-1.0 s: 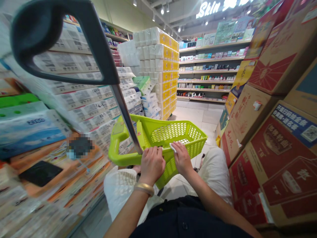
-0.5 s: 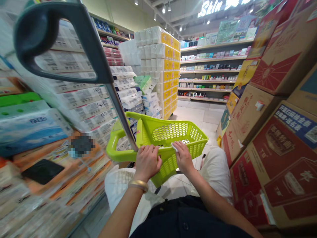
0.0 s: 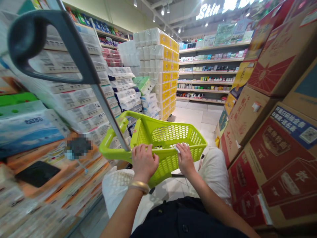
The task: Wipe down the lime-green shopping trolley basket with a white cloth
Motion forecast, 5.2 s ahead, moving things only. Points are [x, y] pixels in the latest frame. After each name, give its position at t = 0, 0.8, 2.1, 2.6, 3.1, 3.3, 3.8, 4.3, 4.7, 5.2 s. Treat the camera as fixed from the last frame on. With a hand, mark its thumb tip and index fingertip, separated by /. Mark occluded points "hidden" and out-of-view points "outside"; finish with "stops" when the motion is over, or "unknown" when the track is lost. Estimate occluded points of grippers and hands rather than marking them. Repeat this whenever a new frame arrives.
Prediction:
white cloth: [178, 147] [176, 149] [172, 150] [176, 149] [180, 149] [168, 151] [173, 149] [178, 149] [174, 149] [180, 149]
left hand: [155, 153]/[153, 146] [163, 162]/[165, 148] stops
right hand: [179, 153]/[173, 145] [178, 154]/[172, 147] [175, 156]/[168, 148] [178, 155]/[172, 147] [180, 155]/[174, 146] [175, 158]/[167, 148] [177, 155]/[171, 146] [180, 153]/[174, 145] [177, 154]/[171, 147] [183, 152]/[177, 145]

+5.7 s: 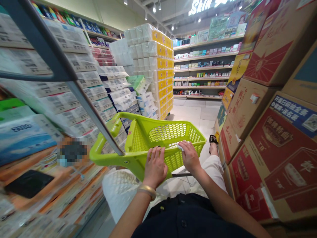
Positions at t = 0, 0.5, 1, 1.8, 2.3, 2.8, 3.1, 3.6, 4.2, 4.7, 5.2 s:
lime-green shopping trolley: [154, 141] [154, 141] [158, 141] [161, 135] stops
white cloth: [180, 147] [179, 147] [197, 142] [188, 146] [180, 147] [173, 148] [173, 150] [171, 149] [165, 147] [179, 150] [188, 153]
left hand: [164, 163]/[165, 148] [165, 163]/[166, 148] [168, 164]/[169, 147] [162, 155]/[164, 145] [167, 160]/[170, 144] [162, 159]/[165, 143] [159, 159]/[162, 143] [159, 160]/[163, 144] [160, 161]/[163, 145] [162, 160]/[164, 145] [164, 160]/[167, 144]
right hand: [183, 150]/[177, 144] [183, 151]/[176, 145] [197, 146]/[192, 140] [191, 150]/[186, 142] [184, 156]/[177, 147] [177, 156]/[168, 150] [178, 160]/[169, 153] [176, 157]/[167, 151] [169, 154]/[162, 147] [182, 158]/[174, 150] [192, 159]/[183, 151]

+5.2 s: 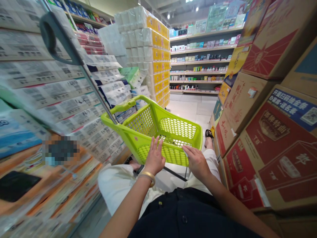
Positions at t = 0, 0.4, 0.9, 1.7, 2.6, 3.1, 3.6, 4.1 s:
lime-green shopping trolley: [157, 129] [163, 128] [165, 126] [163, 129] stops
white cloth: [185, 148] [192, 145] [186, 149] [178, 157] [174, 153] [181, 150] [178, 151] [173, 153]
left hand: [160, 157]/[163, 140] [165, 155]/[169, 138] [159, 151]/[164, 135] [172, 166]/[169, 147] [165, 158]/[162, 143] [167, 159]/[163, 144] stops
right hand: [189, 154]/[180, 147] [196, 151]/[188, 144] [189, 155]/[182, 147] [185, 162]/[175, 154] [180, 158]/[170, 152] [183, 155]/[175, 148] [180, 157]/[172, 150] [179, 158]/[170, 152]

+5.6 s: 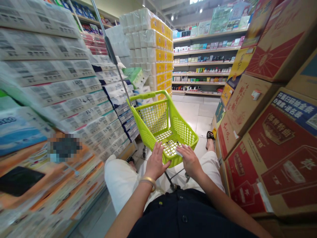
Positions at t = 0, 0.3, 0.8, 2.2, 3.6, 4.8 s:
white cloth: [179, 151] [169, 157] [170, 156] [168, 156] [177, 154] [181, 151]
left hand: [168, 161]/[165, 148] [168, 160]/[165, 147] [168, 161]/[165, 148] [168, 161]/[165, 148] [169, 157]/[165, 149] [180, 157]/[177, 152]
right hand: [183, 156]/[174, 150] [178, 161]/[168, 155] [178, 161]/[168, 156] [173, 160]/[165, 154] [180, 156]/[174, 151] [183, 154]/[178, 150]

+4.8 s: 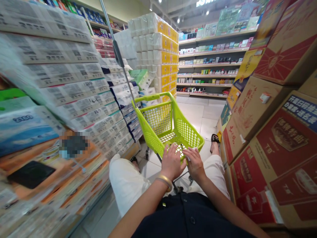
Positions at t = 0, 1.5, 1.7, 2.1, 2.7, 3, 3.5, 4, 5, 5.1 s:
lime-green shopping trolley: [168, 130] [166, 133] [166, 133] [164, 133] stops
white cloth: [185, 153] [193, 152] [184, 158] [177, 164] [183, 152] [179, 155] [182, 151] [179, 154] [178, 155] [179, 152]
left hand: [184, 160]/[181, 154] [172, 163]/[166, 167] [168, 161]/[163, 166] [169, 155]/[168, 159] [168, 157]/[166, 165] stops
right hand: [188, 157]/[182, 152] [192, 155]/[186, 151] [187, 160]/[181, 156] [181, 165]/[172, 162] [183, 157]/[177, 153] [181, 159]/[175, 156] [183, 158]/[177, 152] [182, 161]/[175, 156] [180, 162]/[173, 158] [180, 159]/[173, 156]

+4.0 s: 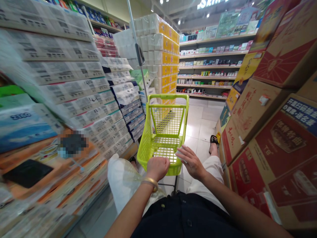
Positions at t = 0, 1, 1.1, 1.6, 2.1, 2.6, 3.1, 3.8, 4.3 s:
lime-green shopping trolley: [164, 136] [163, 135] [163, 135] [163, 136] [164, 136] [169, 136] [172, 136] stops
white cloth: [179, 154] [178, 155] [179, 152] [178, 147] [179, 148] [172, 153] [166, 154] [175, 149] [170, 155]
left hand: [167, 158]/[165, 166] [167, 159]/[164, 166] [166, 159]/[164, 166] [166, 159]/[163, 166] [164, 159]/[162, 167] [156, 157]/[154, 163] [162, 156]/[165, 153] [162, 162]/[161, 170] [163, 164]/[162, 171]
right hand: [182, 161]/[175, 156] [179, 162]/[172, 158] [180, 160]/[173, 156] [179, 156]/[174, 155] [177, 157]/[174, 159] [169, 161]/[165, 162] [162, 165]/[158, 165] [172, 152]/[167, 151] [169, 156]/[165, 156]

